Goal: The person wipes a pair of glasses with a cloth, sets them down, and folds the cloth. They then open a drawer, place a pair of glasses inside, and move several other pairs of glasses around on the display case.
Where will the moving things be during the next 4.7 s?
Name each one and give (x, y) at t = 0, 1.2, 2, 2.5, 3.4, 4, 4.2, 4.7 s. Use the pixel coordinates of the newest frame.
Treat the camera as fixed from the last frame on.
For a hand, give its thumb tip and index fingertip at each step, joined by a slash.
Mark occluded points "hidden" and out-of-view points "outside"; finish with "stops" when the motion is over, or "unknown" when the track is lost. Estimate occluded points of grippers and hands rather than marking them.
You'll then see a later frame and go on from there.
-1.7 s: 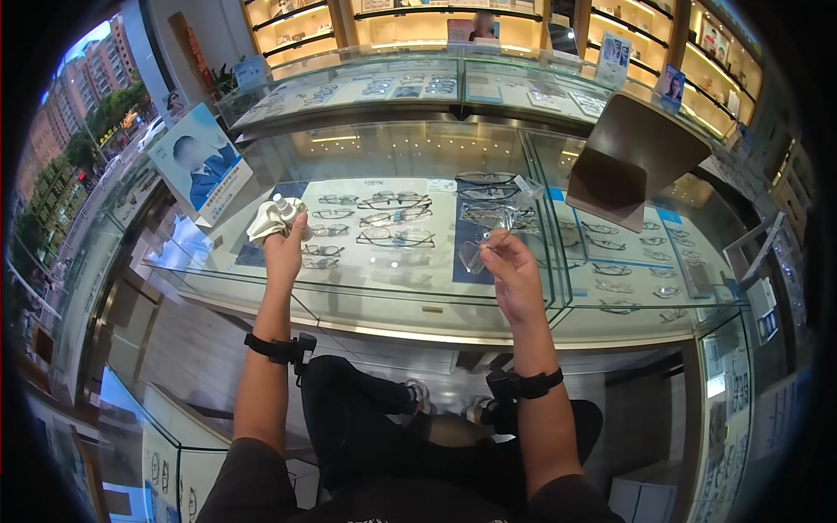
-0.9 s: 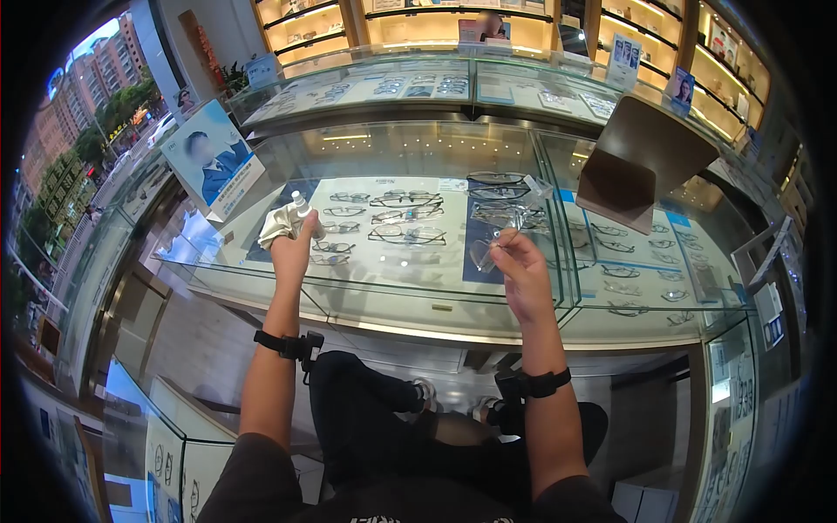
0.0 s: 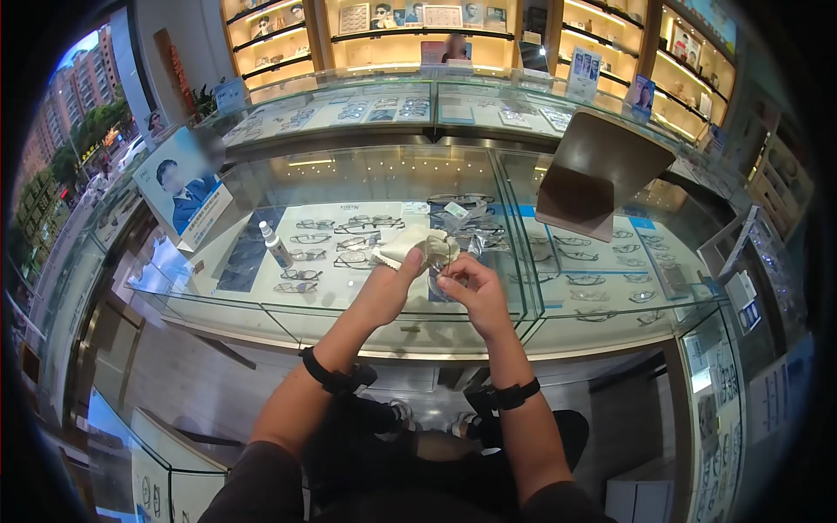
cream cleaning cloth: (415, 246) (406, 251) (410, 260) (405, 255) (407, 261) (403, 259) (401, 254) (396, 253)
thin-framed glasses with plastic sleeves: (447, 258) (441, 263) (431, 264) (426, 274) (430, 283) (429, 279) (428, 269) (425, 267)
left hand: (415, 248)/(428, 243) (418, 261)/(423, 249) (421, 282)/(423, 264) (416, 275)/(420, 253) (407, 283)/(414, 256) (400, 279)/(409, 252) (400, 276)/(406, 251) (399, 269)/(408, 251)
right hand: (439, 283)/(442, 278) (439, 282)/(441, 277) (429, 290)/(438, 285) (454, 274)/(459, 273) outside (435, 505)/(424, 487) (462, 267)/(472, 286) (460, 281)/(464, 304)

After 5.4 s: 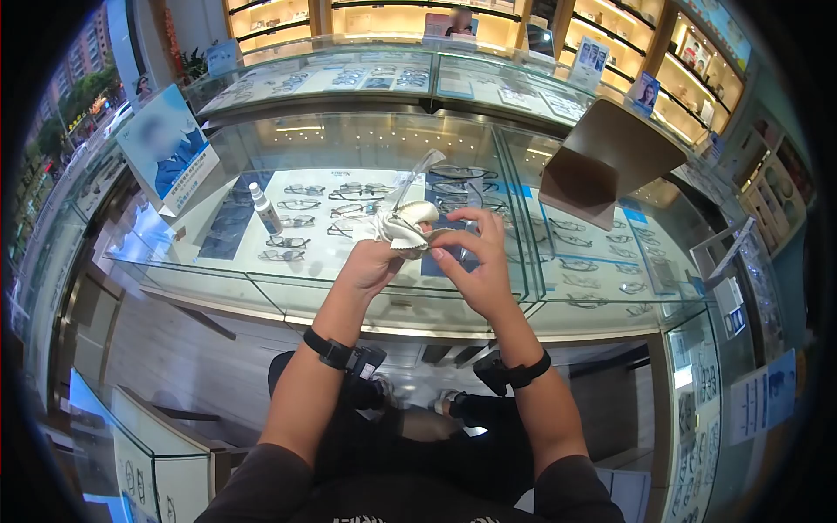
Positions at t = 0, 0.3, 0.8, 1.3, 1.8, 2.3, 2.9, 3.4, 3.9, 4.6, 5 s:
cream cleaning cloth: (407, 225) (406, 228) (400, 232) (403, 231) (416, 237) (430, 252) (423, 250) (414, 248) (418, 249) (412, 240) (401, 236)
thin-framed glasses with plastic sleeves: (429, 229) (431, 225) (433, 230) (434, 232) (459, 234) (461, 236) (456, 241) (451, 239) (453, 238) (438, 228) (428, 233)
left hand: (412, 244)/(420, 219) (424, 249)/(429, 217) (421, 248)/(422, 228) (409, 236)/(417, 229) (422, 253)/(432, 235) (439, 256)/(447, 250) (452, 273)/(450, 258) (447, 264)/(448, 254) (443, 258)/(446, 250) (429, 247)/(437, 236) (387, 213)/(419, 228)
right hand: (438, 255)/(440, 246) (438, 254)/(440, 248) (432, 264)/(436, 259) (439, 260)/(439, 255) (477, 244)/(467, 244) (477, 241)/(468, 243) (460, 255)/(454, 253) (454, 261)/(443, 255) (453, 263)/(440, 252) (463, 242)/(457, 232) (463, 237)/(462, 226)

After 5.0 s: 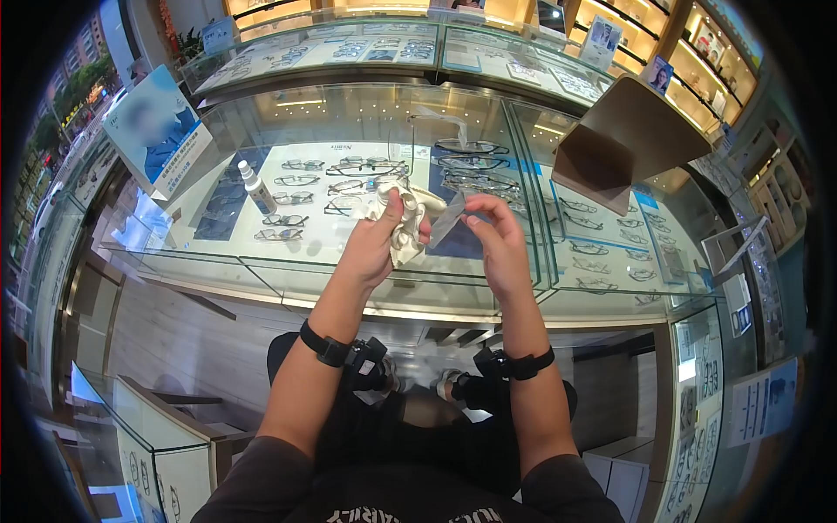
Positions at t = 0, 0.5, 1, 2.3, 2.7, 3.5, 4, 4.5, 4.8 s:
cream cleaning cloth: (404, 217) (394, 210) (405, 218) (419, 220) stops
thin-framed glasses with plastic sleeves: (434, 213) (426, 210) (441, 215) (461, 205) stops
left hand: (388, 191)/(424, 207) (387, 205)/(401, 197) (394, 200)/(421, 214) (450, 232)/(446, 215) (450, 235)/(448, 217) (448, 238)/(445, 227) (447, 238)/(441, 232) (449, 235)/(443, 219) (448, 235)/(443, 217)
right hand: (472, 219)/(471, 206) (456, 212)/(446, 227) (465, 211)/(456, 219) (457, 224)/(447, 214) (457, 225)/(448, 232) (491, 213)/(504, 175) (487, 216)/(486, 195) (462, 229)/(468, 197) (455, 230)/(457, 204)

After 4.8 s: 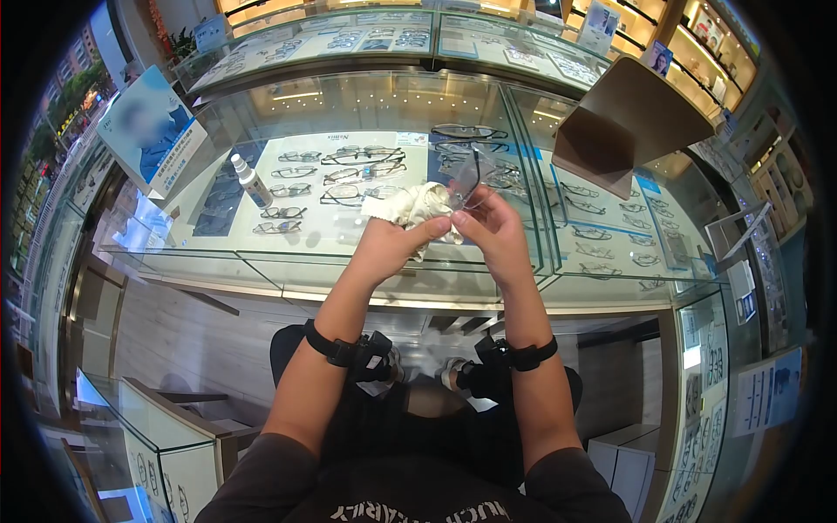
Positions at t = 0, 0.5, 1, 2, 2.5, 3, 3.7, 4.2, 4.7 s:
cream cleaning cloth: (413, 208) (415, 209) (417, 207) (403, 199) (404, 199) (405, 200) (262, 218) (197, 225) (261, 227)
thin-framed glasses with plastic sleeves: (462, 194) (464, 192) (474, 188) (491, 188) (489, 189) (489, 190) (483, 193) (482, 194) (467, 202)
left hand: (446, 221)/(441, 203) (448, 223)/(445, 198) (446, 219)/(441, 202) (431, 200)/(428, 194) (433, 201)/(428, 194) (431, 199)/(430, 195) (248, 211)/(269, 199) (183, 206)/(201, 208) (281, 217)/(289, 207)
right hand: (454, 216)/(455, 189) (458, 210)/(453, 197) (472, 200)/(468, 189) (507, 188)/(501, 177) (500, 190)/(492, 183) (500, 192)/(488, 184) (498, 192)/(491, 186) (497, 195)/(489, 188) (476, 205)/(469, 202)

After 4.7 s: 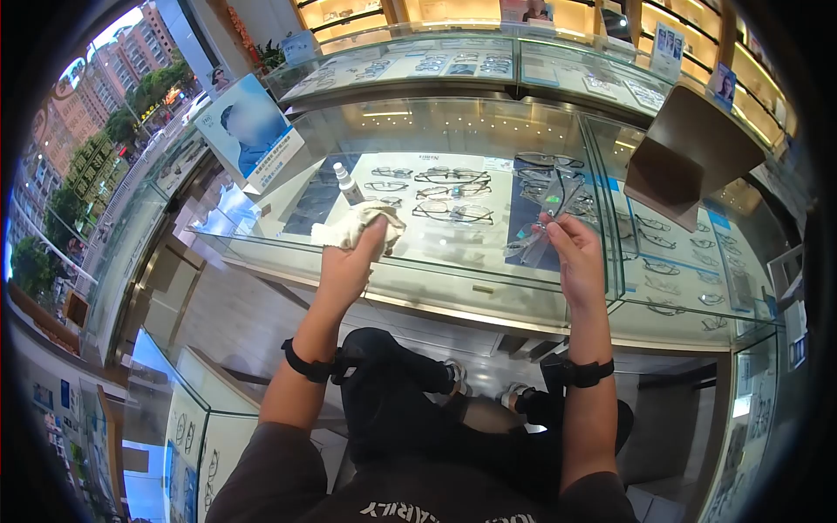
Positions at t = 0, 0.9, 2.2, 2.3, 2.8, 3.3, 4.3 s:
cream cleaning cloth: (360, 226) (502, 218) (429, 91) (403, 72) (300, 113) (288, 146) (286, 164)
thin-framed glasses with plastic sleeves: (544, 226) (527, 229) (559, 205) stops
left hand: (378, 219)/(385, 212) (537, 238)/(526, 225) (436, 115)/(426, 109) (409, 91)/(397, 86) (284, 88)/(286, 108) (265, 112)/(256, 125) (268, 135)/(283, 116)

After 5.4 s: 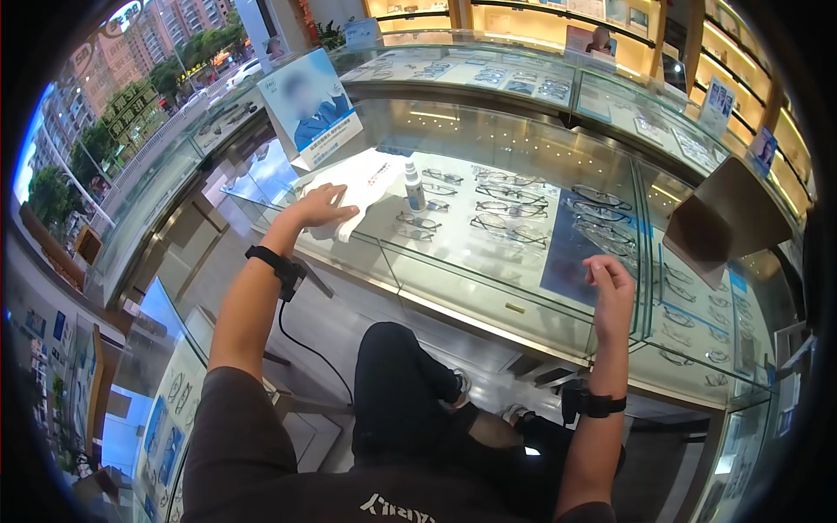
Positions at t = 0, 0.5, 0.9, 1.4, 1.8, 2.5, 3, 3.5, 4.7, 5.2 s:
cream cleaning cloth: (358, 186) (348, 193) (338, 202) (344, 194) (351, 199) (372, 208) (366, 210) (356, 208) stops
left hand: (353, 211)/(342, 187) (306, 223)/(292, 220) (283, 223)/(291, 221) (315, 205)/(302, 192) (355, 221)/(341, 205) (373, 225)/(361, 204) (345, 196)/(331, 182) (333, 179)/(330, 179) (357, 204)/(347, 186) (359, 204)/(342, 181)

